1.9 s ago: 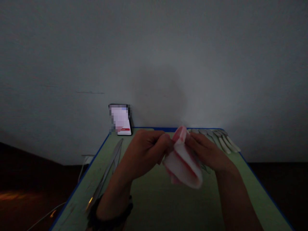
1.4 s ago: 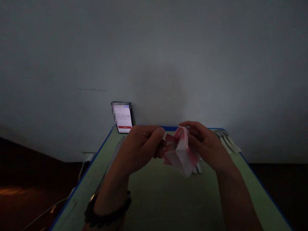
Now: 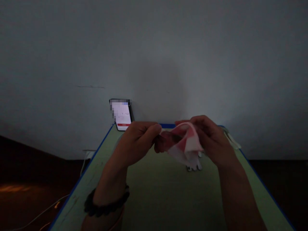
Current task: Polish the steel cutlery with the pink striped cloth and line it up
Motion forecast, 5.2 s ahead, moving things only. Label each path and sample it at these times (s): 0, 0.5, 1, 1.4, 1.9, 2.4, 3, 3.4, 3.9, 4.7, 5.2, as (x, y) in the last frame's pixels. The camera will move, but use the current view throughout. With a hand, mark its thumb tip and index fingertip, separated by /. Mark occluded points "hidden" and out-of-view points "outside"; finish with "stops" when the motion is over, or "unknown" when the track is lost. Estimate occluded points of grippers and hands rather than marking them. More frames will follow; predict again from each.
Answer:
pink and white striped cloth: (184, 141) (187, 152) (198, 167) (181, 170) (190, 171) (193, 171) (183, 169) (204, 164) (197, 168) (175, 167) (181, 164)
steel table knife: (171, 135) (174, 136) (176, 146) (168, 154) (191, 156) (199, 154) (196, 154) (179, 144) (169, 143) (159, 142) (160, 137)
left hand: (160, 127)/(163, 146) (158, 125)/(162, 142) (161, 138)/(160, 156) (163, 154)/(156, 167) (158, 151)/(158, 152) (164, 152)/(163, 155) (168, 151)/(166, 154) (131, 136)/(133, 137) (115, 109)/(118, 127) (125, 113)/(119, 132) (131, 114)/(135, 119)
right hand: (194, 127)/(190, 126) (185, 140)/(181, 131) (186, 152)/(189, 158) (170, 158)/(174, 160) (178, 159)/(179, 160) (179, 158)/(182, 159) (170, 156)/(172, 157) (191, 150)/(193, 154) (184, 151)/(190, 159) (168, 150)/(172, 154) (172, 146)/(175, 152)

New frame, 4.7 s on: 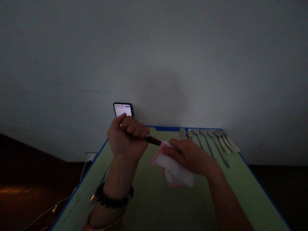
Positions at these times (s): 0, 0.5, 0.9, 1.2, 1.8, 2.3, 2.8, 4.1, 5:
pink and white striped cloth: (173, 166) (178, 163) (190, 159) (188, 159) (187, 158) (182, 158) (176, 166) (186, 175) (193, 169)
steel table knife: (159, 142) (160, 138) (173, 134) (175, 134) (177, 132) hidden hidden (166, 155) (173, 145)
left hand: (128, 116)/(123, 132) (134, 117)/(138, 121) (146, 113)/(150, 117) (158, 119)/(164, 121) (173, 123)/(181, 129) (174, 132)/(178, 134) (172, 139)/(166, 152) (168, 158)/(162, 166) (168, 145)/(168, 143)
right hand: (167, 150)/(171, 155) (170, 146)/(173, 152) (181, 141)/(182, 149) (180, 141)/(182, 149) (180, 137)/(179, 146) (175, 138)/(177, 143) (168, 150)/(172, 154) (173, 161)/(178, 165) (181, 153)/(185, 160)

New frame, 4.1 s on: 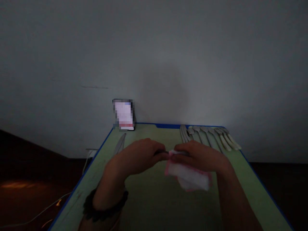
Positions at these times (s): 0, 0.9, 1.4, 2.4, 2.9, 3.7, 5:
pink and white striped cloth: (187, 173) (194, 166) (192, 168) (205, 167) (197, 167) (183, 157) (174, 137)
steel table knife: (167, 153) (174, 142) (172, 145) (175, 146) (174, 148) (158, 125) (153, 136)
left hand: (169, 155)/(162, 163) (168, 143)/(168, 140) (171, 150)/(170, 146) (165, 146)/(159, 149) (166, 148)/(160, 154) (145, 109)/(154, 108) (174, 128)/(174, 135)
right hand: (174, 158)/(179, 162) (181, 151)/(186, 157) (180, 154)/(181, 155) (192, 150)/(194, 160) (186, 149)/(191, 159) (177, 137)/(179, 147) (183, 130)/(181, 124)

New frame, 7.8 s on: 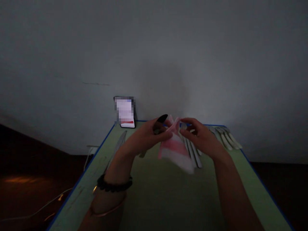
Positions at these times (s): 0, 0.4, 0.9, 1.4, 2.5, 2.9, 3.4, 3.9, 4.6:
pink and white striped cloth: (176, 145) (175, 145) (190, 127) (168, 143) (194, 162) (207, 158) (188, 163) (187, 145) (184, 148)
steel table knife: (152, 135) (150, 137) (145, 137) (147, 125) (167, 130) (178, 132) (175, 144) (177, 136) (180, 136)
left hand: (173, 135)/(173, 130) (170, 143)/(174, 132) (162, 124)/(161, 133) (131, 104)/(141, 116) (137, 106)/(143, 126) (152, 124)/(154, 122) (161, 142)/(164, 141) (157, 129)/(157, 129) (165, 130)/(166, 128)
right hand: (182, 132)/(179, 122) (186, 133)/(182, 128) (207, 116)/(204, 114) (172, 157)/(172, 150) (184, 142)/(188, 148) (199, 141)/(199, 147) (179, 147)/(181, 153) (189, 140)/(180, 136) (184, 141)/(179, 140)

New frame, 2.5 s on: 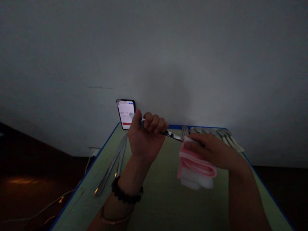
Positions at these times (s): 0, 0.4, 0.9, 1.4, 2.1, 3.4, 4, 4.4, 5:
pink and white striped cloth: (196, 165) (208, 161) (190, 166) (189, 148) (186, 151) (182, 143) (186, 138) (184, 144) (195, 167)
steel table knife: (168, 133) (180, 135) (177, 147) (179, 139) (181, 139) (177, 132) (180, 132) (180, 134) (183, 148)
left hand: (140, 109)/(146, 129) (155, 127)/(156, 125) (163, 145)/(165, 144) (159, 132)/(160, 132) (167, 133)/(168, 131) (168, 125)/(168, 126) (167, 124)/(166, 124) (166, 123)/(165, 124) (155, 144)/(160, 146)
right hand: (185, 145)/(190, 151) (200, 145)/(201, 150) (180, 150)/(182, 156) (191, 143)/(181, 139) (185, 144)/(181, 143) (181, 136)/(175, 127) (182, 137)/(186, 122) (182, 139)/(185, 139) (184, 153)/(184, 156)

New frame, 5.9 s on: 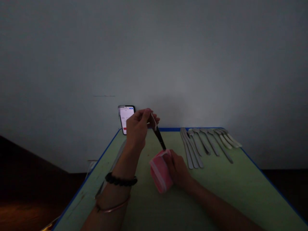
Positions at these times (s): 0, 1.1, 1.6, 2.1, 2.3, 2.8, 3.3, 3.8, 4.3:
pink and white striped cloth: (161, 171) (161, 176) (192, 145) (184, 147) (197, 144) (186, 146) (186, 146) (185, 149) (181, 148)
steel table knife: (163, 146) (161, 148) (175, 129) (172, 130) (179, 129) (180, 130) (184, 132) (190, 134) (191, 136)
left hand: (151, 110)/(152, 113) (153, 111)/(149, 125) (146, 124)/(146, 134) (163, 128)/(162, 136) (149, 125)/(149, 131) (163, 127)/(163, 130) (160, 128)/(163, 130) (168, 132)/(168, 134) (170, 131)/(169, 133)
right hand: (165, 155)/(163, 160) (163, 159)/(163, 168) (180, 134)/(189, 141) (175, 134)/(181, 139) (190, 132)/(191, 138) (176, 134)/(182, 139) (175, 135)/(179, 138) (174, 137)/(182, 140) (170, 135)/(176, 140)

